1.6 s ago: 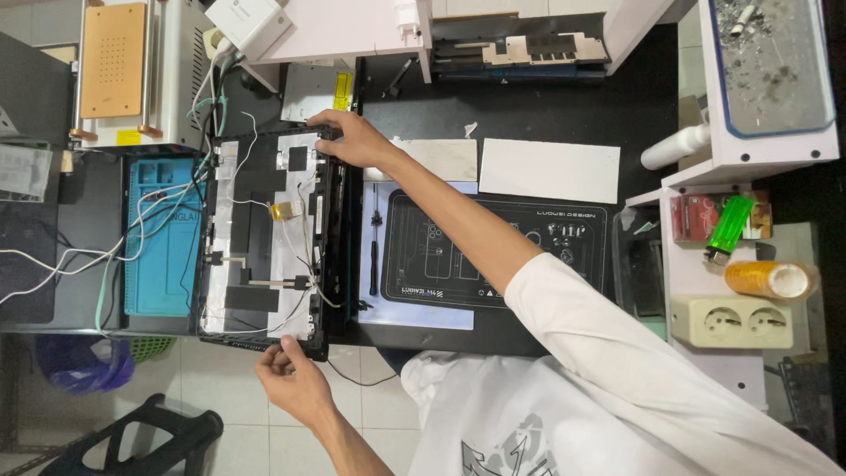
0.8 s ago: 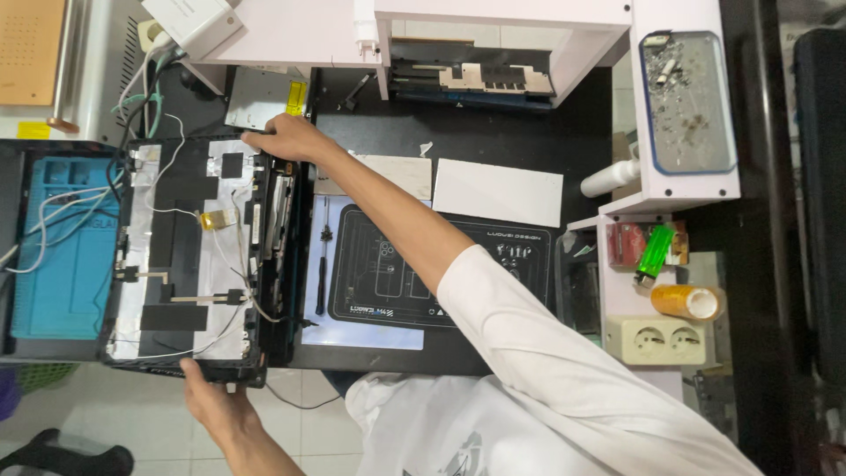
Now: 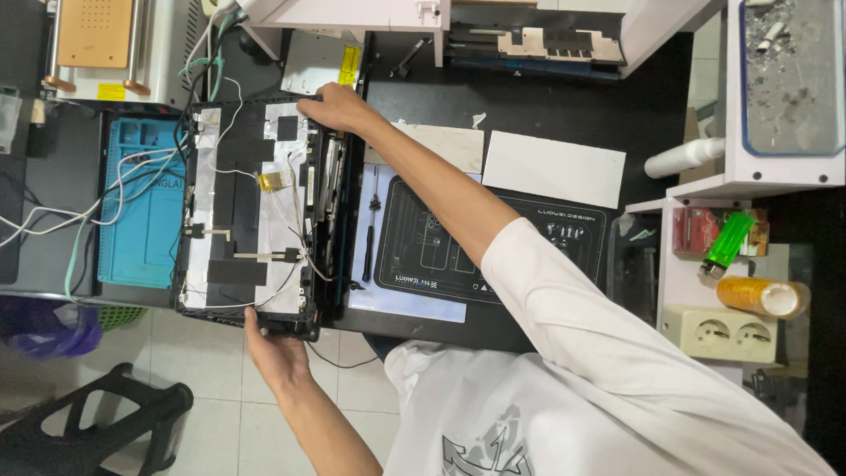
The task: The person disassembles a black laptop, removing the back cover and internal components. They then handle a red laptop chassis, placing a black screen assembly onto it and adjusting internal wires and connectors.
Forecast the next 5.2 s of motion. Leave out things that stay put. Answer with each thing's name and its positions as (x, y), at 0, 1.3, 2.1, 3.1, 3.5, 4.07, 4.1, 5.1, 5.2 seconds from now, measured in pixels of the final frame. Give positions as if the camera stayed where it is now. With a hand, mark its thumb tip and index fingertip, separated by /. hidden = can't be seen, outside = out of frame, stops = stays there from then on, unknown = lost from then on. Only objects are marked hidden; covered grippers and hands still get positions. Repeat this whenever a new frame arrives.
black laptop shell with foil-lined lid: (251, 212) (254, 224) (257, 229) (259, 234) (322, 242) (427, 263) (430, 264) (463, 263) (461, 260)
left hand: (245, 312)/(259, 296) (251, 308)/(255, 301) (253, 315)/(252, 309) (234, 333)/(249, 313) (271, 331)/(287, 313) (342, 325)/(335, 303) (346, 324)/(338, 301) (367, 288)/(344, 252) (366, 279)/(332, 251)
right hand: (303, 107)/(320, 116) (292, 119)/(318, 128) (293, 126)/(313, 133) (312, 134)/(327, 138) (397, 155)/(410, 150) (548, 254)/(544, 249) (553, 258)/(547, 254) (580, 286)/(573, 264) (577, 285)/(569, 266)

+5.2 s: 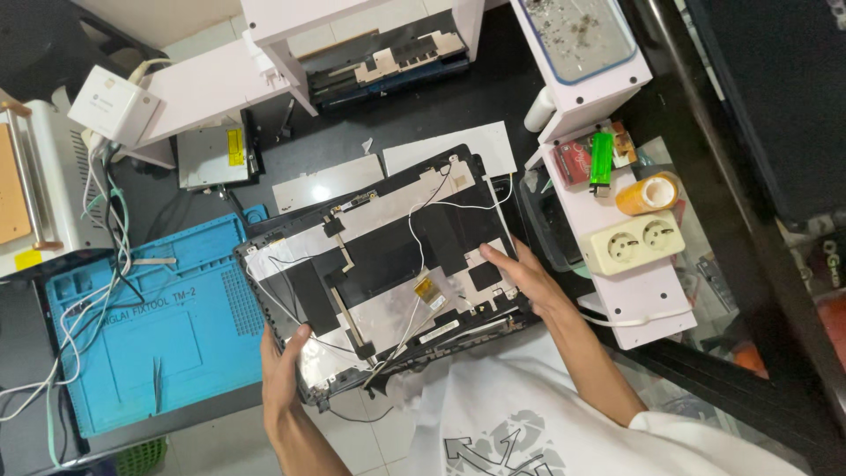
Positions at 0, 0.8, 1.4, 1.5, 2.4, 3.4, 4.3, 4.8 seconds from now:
black laptop shell with foil-lined lid: (383, 271) (372, 262) (415, 219) (426, 210) (390, 287) (395, 184) stops
left hand: (304, 326)/(272, 315) (271, 320)/(273, 298) (251, 231)/(258, 231) (260, 223)/(268, 220) (307, 344)/(292, 326) (319, 212)/(287, 219) (318, 208)/(284, 219) (325, 229)/(285, 213)
right hand: (485, 247)/(481, 233) (489, 241)/(482, 220) (588, 261)/(570, 227) (599, 254)/(580, 220) (476, 274)/(473, 248) (476, 174)/(485, 167) (469, 168)/(496, 155) (411, 86)/(408, 72)

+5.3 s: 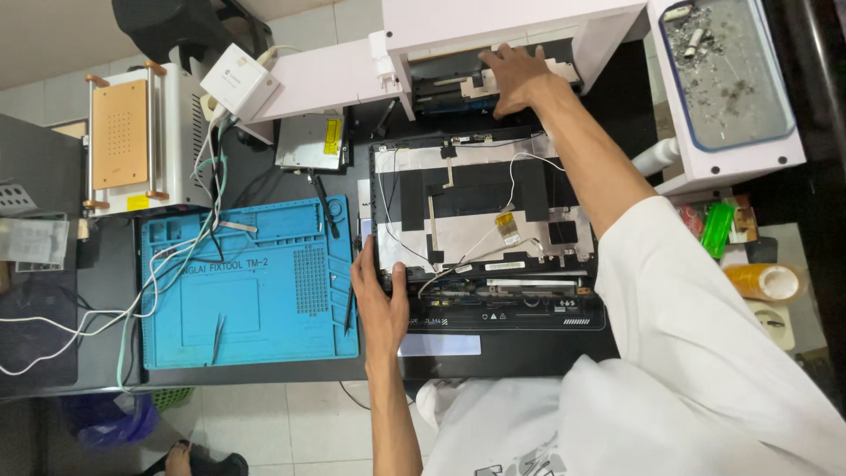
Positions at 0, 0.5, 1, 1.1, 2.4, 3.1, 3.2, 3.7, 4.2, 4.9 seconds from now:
long black and silver laptop cover panel: (492, 83) (489, 93) (492, 98) (492, 98) (489, 107) (489, 111) (489, 106) (488, 108) (469, 168) (473, 201)
right hand: (499, 123)/(484, 61) (506, 115)/(490, 67) (510, 116)/(488, 85) (509, 115)/(488, 86) (498, 128)/(494, 77) (500, 124)/(488, 94) (501, 118)/(482, 87) (504, 108)/(474, 77) (497, 175)/(467, 129) (485, 202)/(463, 160)

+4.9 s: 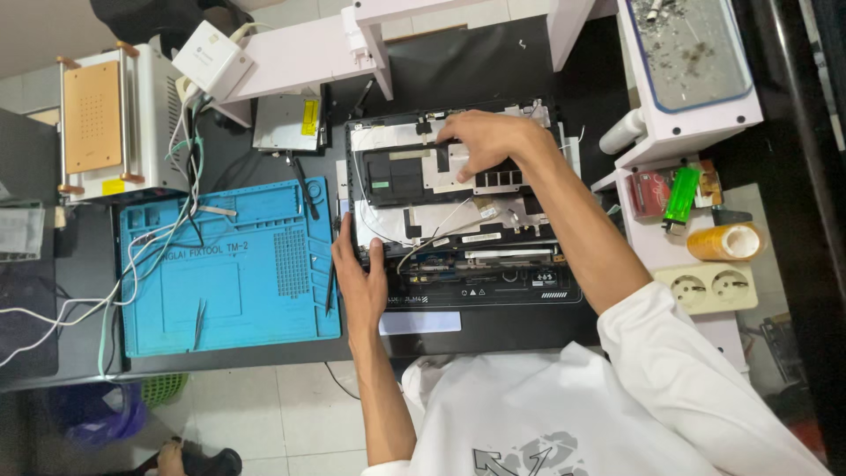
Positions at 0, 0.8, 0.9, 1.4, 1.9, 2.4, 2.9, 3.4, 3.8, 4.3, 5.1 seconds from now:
black laptop shell with foil-lined lid: (456, 206) (454, 201) (454, 200) (456, 197) (465, 203) (472, 203) (475, 206) (459, 199) (464, 201) (461, 198) (456, 200)
long black and silver laptop cover panel: (449, 173) (482, 159) (502, 173) (502, 173) (502, 173) (502, 173) (489, 185) (468, 179) stops
left hand: (375, 241)/(346, 215) (376, 234)/(350, 208) (374, 233)/(353, 209) (370, 233)/(364, 209) (370, 236)/(362, 211) (367, 233)/(354, 212) (377, 230)/(372, 224) (357, 217)/(341, 205) (363, 195)/(366, 210) (366, 203)/(357, 211) (366, 205)/(345, 199)
right hand: (465, 180)/(443, 138) (465, 166)/(469, 130) (490, 150)/(496, 120) (562, 208)/(572, 177) (570, 234)/(581, 200) (568, 235)/(588, 201) (555, 240)/(563, 235) (562, 209)/(571, 195) (562, 196)/(564, 191) (562, 208)/(561, 200) (582, 189)/(593, 194)

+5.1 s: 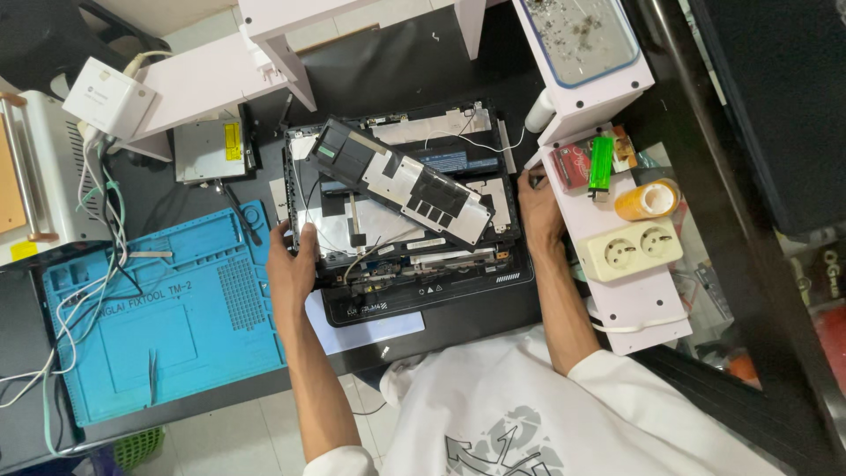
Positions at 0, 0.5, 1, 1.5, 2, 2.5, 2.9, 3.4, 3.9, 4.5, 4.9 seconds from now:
right hand: (522, 172)/(534, 175) (530, 186)/(534, 186) (531, 181)/(527, 170) (537, 184)/(536, 178) (534, 186)/(529, 173) (535, 181)/(538, 176) (529, 191)/(531, 189) (503, 226)/(509, 223) (473, 228)/(484, 229) (521, 206)/(524, 204) (528, 206)/(530, 204)

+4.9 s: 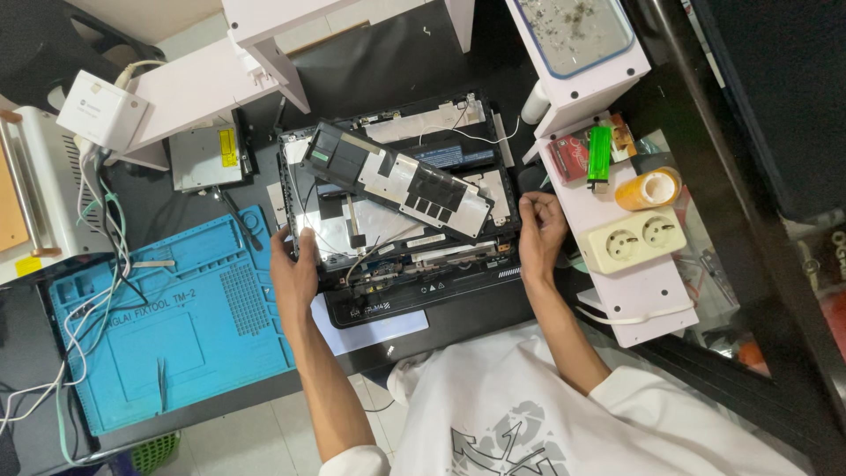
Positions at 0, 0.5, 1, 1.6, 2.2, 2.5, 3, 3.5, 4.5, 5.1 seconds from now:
black laptop shell with foil-lined lid: (395, 198) (395, 200) (393, 198) (393, 196) (393, 197) (394, 198) (393, 192) (391, 194) (386, 168) (389, 155)
long black and silver laptop cover panel: (397, 180) (397, 180) (397, 180) (397, 180) (397, 180) (397, 180) (392, 173) (393, 176) (388, 149) (387, 141)
left hand: (309, 231)/(292, 228) (309, 231)/(291, 227) (306, 231)/(289, 229) (307, 230)/(289, 229) (309, 232)/(288, 228) (308, 231)/(289, 228) (300, 221)/(287, 226) (298, 220)/(292, 237) (290, 198)/(286, 209) (293, 199)/(275, 198)
right hand: (524, 198)/(526, 196) (497, 206)/(495, 189) (528, 195)/(530, 189) (492, 208)/(489, 192) (553, 190)/(549, 187) (525, 197)/(523, 184) (481, 177)/(491, 157) (483, 177)/(489, 160) (477, 155)/(487, 133) (477, 149)/(494, 123)

